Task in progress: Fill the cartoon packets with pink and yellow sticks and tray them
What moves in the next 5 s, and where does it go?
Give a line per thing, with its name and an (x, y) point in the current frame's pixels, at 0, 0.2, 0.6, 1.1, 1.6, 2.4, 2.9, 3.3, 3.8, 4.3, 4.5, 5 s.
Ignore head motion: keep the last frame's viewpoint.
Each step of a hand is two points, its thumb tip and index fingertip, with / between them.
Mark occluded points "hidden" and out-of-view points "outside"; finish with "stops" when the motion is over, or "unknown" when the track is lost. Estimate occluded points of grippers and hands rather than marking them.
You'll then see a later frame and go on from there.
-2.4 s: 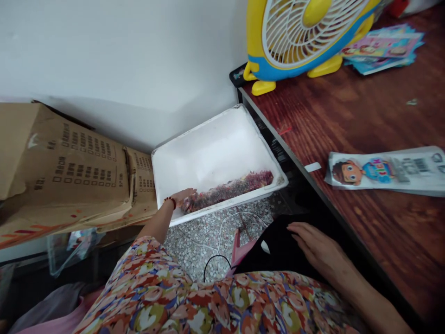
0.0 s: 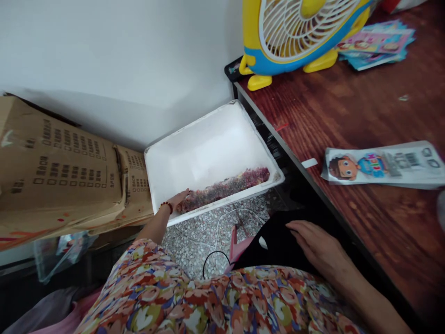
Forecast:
clear cartoon packet: (384, 164) (384, 164) (384, 164) (384, 164) (392, 163) outside outside outside outside outside outside outside
right hand: (295, 231)/(284, 226) (290, 231)/(279, 226) (292, 233)/(281, 227) (318, 244)/(304, 235) (367, 282)/(348, 269) outside outside outside unknown

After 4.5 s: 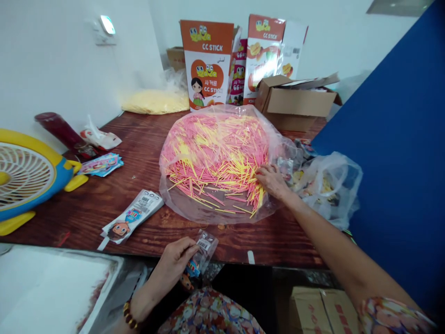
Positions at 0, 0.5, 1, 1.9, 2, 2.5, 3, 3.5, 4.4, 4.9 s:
clear cartoon packet: (199, 258) (200, 259) (200, 258) (199, 257) (199, 255) (210, 224) (210, 220) (210, 202) (197, 197) (197, 203)
bunch of yellow sticks: hidden (244, 173) (226, 193) (226, 196) (230, 194) (228, 181) (226, 186) (216, 185) (199, 191) (196, 194)
left hand: (198, 245)/(195, 259) (198, 247)/(196, 259) (197, 247)/(196, 260) (196, 246)/(195, 256) (196, 242)/(196, 251) (209, 214)/(209, 221) (208, 209)/(210, 214) (208, 197)/(209, 200) (191, 190)/(194, 188) (192, 194)/(195, 188)
right hand: (257, 179)/(253, 179) (241, 178)/(242, 183) (223, 192)/(222, 189) (223, 196)/(223, 197) (226, 192)/(225, 192) (228, 178)/(227, 177) (225, 180)/(223, 180) (219, 175)/(210, 180) (226, 139)/(213, 147) (198, 189)/(202, 194)

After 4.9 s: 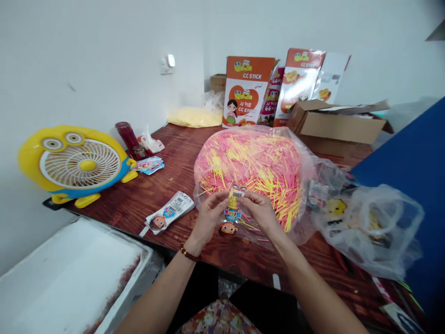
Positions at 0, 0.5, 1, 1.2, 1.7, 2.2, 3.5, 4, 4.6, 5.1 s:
clear cartoon packet: (232, 211) (233, 213) (233, 216) (231, 218) (228, 218) (229, 219) (224, 219) (224, 229) (226, 228) (226, 225)
bunch of yellow sticks: (233, 202) (233, 205) (235, 209) (233, 211) (231, 211) (231, 210) (224, 213) (225, 222) (227, 221) (228, 219)
left hand: (230, 201)/(231, 196) (238, 212)/(235, 212) (236, 217)/(237, 216) (233, 218)/(235, 219) (231, 217)/(233, 221) (234, 218)/(234, 217) (230, 223)/(226, 217) (229, 232)/(227, 227) (232, 232)/(229, 224) (232, 230)/(230, 224)
right hand: (236, 198)/(238, 203) (237, 207)/(236, 207) (244, 194)/(247, 203) (242, 199)/(244, 207) (237, 203)/(236, 206) (237, 195)/(238, 198) (249, 198)/(249, 202) (253, 192)/(251, 191) (244, 210)/(242, 212) (249, 211)/(243, 212)

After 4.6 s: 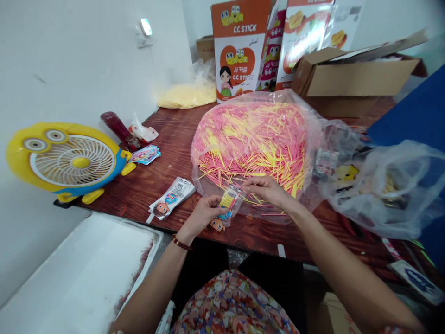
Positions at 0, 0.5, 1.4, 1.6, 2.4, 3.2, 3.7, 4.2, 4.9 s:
clear cartoon packet: (225, 208) (227, 205) (207, 201) (208, 201) (212, 196) stops
clear cartoon packet: (172, 198) (172, 198) (172, 198) (172, 198) (172, 198) (176, 194) (173, 188) (188, 198) (199, 206)
bunch of yellow sticks: (227, 200) (228, 198) (208, 192) (210, 192) stops
bunch of pink and yellow sticks: hidden hidden hidden hidden hidden (269, 173) (273, 177) (272, 181) (287, 186)
left hand: (232, 211)/(230, 204) (232, 209)/(231, 203) (211, 197)/(210, 196) (210, 195)/(209, 191) (175, 188)/(172, 188) (171, 186)/(169, 187) (171, 180)/(169, 176) (187, 189)/(184, 186) (196, 196)/(194, 195)
right hand: (242, 188)/(241, 190) (248, 188)/(242, 190) (277, 171)/(274, 175) unknown

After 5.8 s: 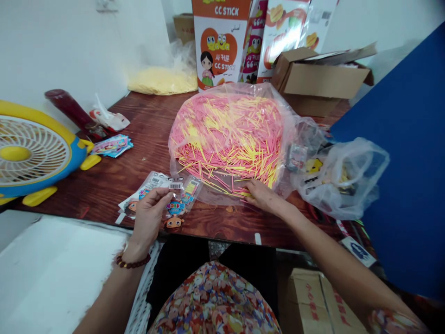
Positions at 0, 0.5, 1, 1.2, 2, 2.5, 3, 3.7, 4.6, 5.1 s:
clear cartoon packet: (175, 204) (176, 208) (188, 214) (188, 215) (195, 220) (202, 220) (208, 221) (207, 228) stops
bunch of pink and yellow sticks: (248, 186) (246, 189) (248, 179) (242, 181) (242, 179) (244, 179) (240, 182) (221, 193) (235, 182) (234, 190)
left hand: (174, 194)/(172, 192) (175, 197)/(173, 196) (189, 204)/(186, 202) (190, 204)/(187, 203) (196, 207)/(194, 206) (203, 208)/(201, 207) (210, 207)/(206, 207) (214, 210)/(209, 216) (214, 214)/(213, 225) (214, 211)/(216, 220)
right hand: (246, 197)/(244, 190) (246, 193)/(247, 196) (242, 179)/(240, 178) (239, 181)/(236, 179) (236, 178)/(236, 180) (240, 177)/(237, 178) (237, 181)/(235, 181) (220, 196)/(216, 200) (230, 184)/(229, 189) (232, 180)/(227, 180)

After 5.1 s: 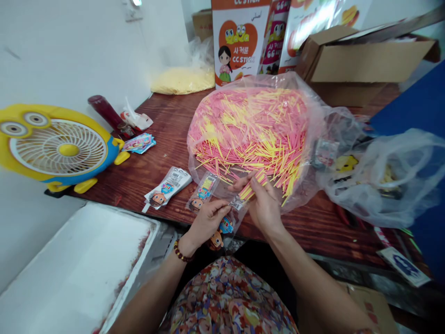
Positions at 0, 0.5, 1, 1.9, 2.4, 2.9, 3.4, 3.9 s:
clear cartoon packet: (227, 223) (226, 206) (222, 198) (202, 194) stops
bunch of pink and yellow sticks: (252, 186) (231, 198) (225, 191) (205, 186) stops
bunch of pink and yellow sticks: hidden hidden hidden hidden hidden hidden (258, 154) (259, 171)
left hand: (231, 206)/(233, 215) (230, 194)/(230, 197) (217, 189)/(223, 187) (196, 254)/(227, 269) unknown
right hand: (251, 176)/(245, 176) (233, 188)/(224, 174) (234, 186)/(234, 191) (246, 171)/(245, 172) (249, 164)/(252, 161) (253, 163)/(251, 163) (251, 154)/(253, 158) (257, 173)/(254, 176)

